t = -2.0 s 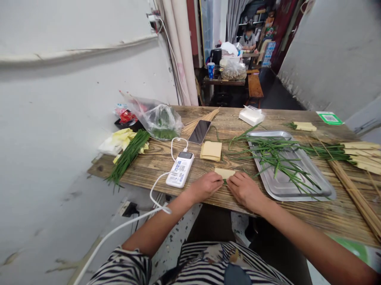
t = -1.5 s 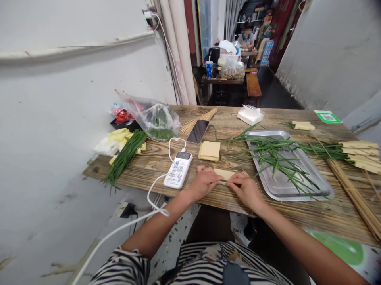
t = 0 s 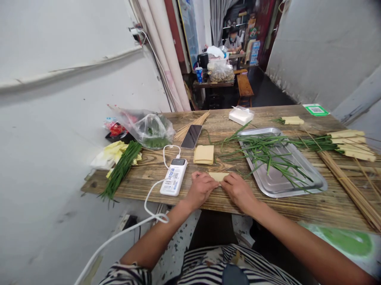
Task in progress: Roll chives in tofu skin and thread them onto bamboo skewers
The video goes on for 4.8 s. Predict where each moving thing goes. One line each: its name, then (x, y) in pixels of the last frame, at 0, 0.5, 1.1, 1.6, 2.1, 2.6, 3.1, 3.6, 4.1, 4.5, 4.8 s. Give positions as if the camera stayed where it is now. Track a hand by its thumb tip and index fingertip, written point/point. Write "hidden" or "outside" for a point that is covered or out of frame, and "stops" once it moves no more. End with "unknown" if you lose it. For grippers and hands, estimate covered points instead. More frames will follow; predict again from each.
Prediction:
left hand: (217, 185)/(220, 186) (216, 185)/(218, 186) (218, 183)/(218, 188) (219, 183)/(219, 184) (216, 185)/(217, 184) (217, 181)/(217, 183) (214, 179)/(217, 182) (216, 178)/(218, 180) (218, 187)/(222, 178) (215, 183)/(222, 175) (215, 175)/(222, 173)
right hand: (223, 187)/(222, 188) (222, 183)/(226, 191) (222, 182)/(225, 189) (222, 182)/(223, 188) (223, 181)/(222, 186) (222, 183)/(221, 185) (221, 183)/(221, 183) (221, 183)/(220, 182) (222, 180)/(220, 177) (225, 183)/(220, 176) (223, 174)/(221, 174)

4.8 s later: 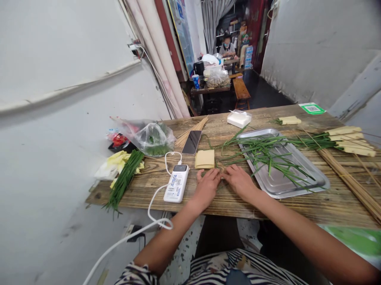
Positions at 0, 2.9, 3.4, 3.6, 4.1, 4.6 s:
bamboo skewer: hidden (321, 216) (237, 198) stops
right hand: (225, 178)/(223, 178) (340, 257)/(321, 230) (258, 232)/(247, 214) (256, 230)/(246, 213) (255, 231)/(245, 213) (254, 229)/(244, 212)

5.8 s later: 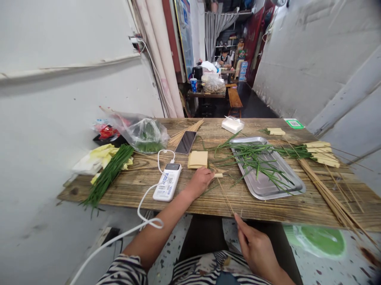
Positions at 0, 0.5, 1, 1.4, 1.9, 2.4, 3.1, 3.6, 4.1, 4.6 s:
tofu skin roll with chives: (217, 175) (217, 176) (217, 176) (217, 176) (217, 175) (217, 175) (248, 173) (274, 170) stops
bamboo skewer: (226, 197) (227, 197) (226, 197) (226, 197) (224, 196) (222, 190) (256, 187) (282, 183) stops
left hand: (215, 176)/(215, 179) (215, 177)/(216, 178) (215, 177)/(215, 179) (215, 176)/(215, 179) (215, 176)/(215, 179) (215, 177)/(216, 179) (247, 176)/(246, 176) (215, 163)/(218, 161) (190, 167)/(196, 162) (190, 167)/(194, 162)
right hand: (242, 230)/(233, 214) (240, 227)/(233, 212) (241, 227)/(233, 212) (240, 225)/(231, 212) (235, 221)/(226, 209) (229, 207)/(224, 196) (268, 211)/(260, 196) (290, 194)/(285, 187) (199, 164)/(200, 165) (202, 161)/(201, 164)

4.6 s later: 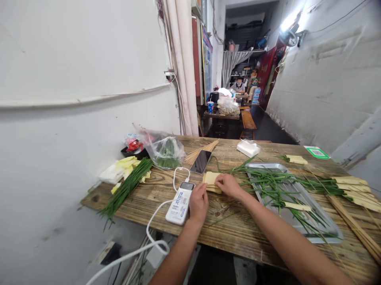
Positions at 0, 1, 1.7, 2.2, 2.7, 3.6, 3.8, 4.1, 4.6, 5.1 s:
square tofu skin sheet: (212, 179) (232, 202) (235, 212) stops
small bunch of chives: hidden hidden (258, 174) (260, 168) (273, 142) (263, 184) (266, 182) (264, 189) (256, 192) (252, 192)
left hand: (204, 190)/(209, 184) (226, 215)/(232, 208) (230, 222)/(231, 219) (229, 221)/(233, 218) (231, 207)/(240, 200) (251, 189)/(257, 183) (258, 183)/(261, 178) (262, 184)/(264, 182) (260, 184)/(263, 184) (266, 178)/(263, 179)
right hand: (217, 183)/(215, 187) (241, 219)/(236, 220) (268, 179)/(265, 174) (276, 171)/(277, 174) (298, 143)/(296, 147) (286, 174)/(289, 177) (277, 174)/(283, 178) (277, 162)/(276, 167) unknown

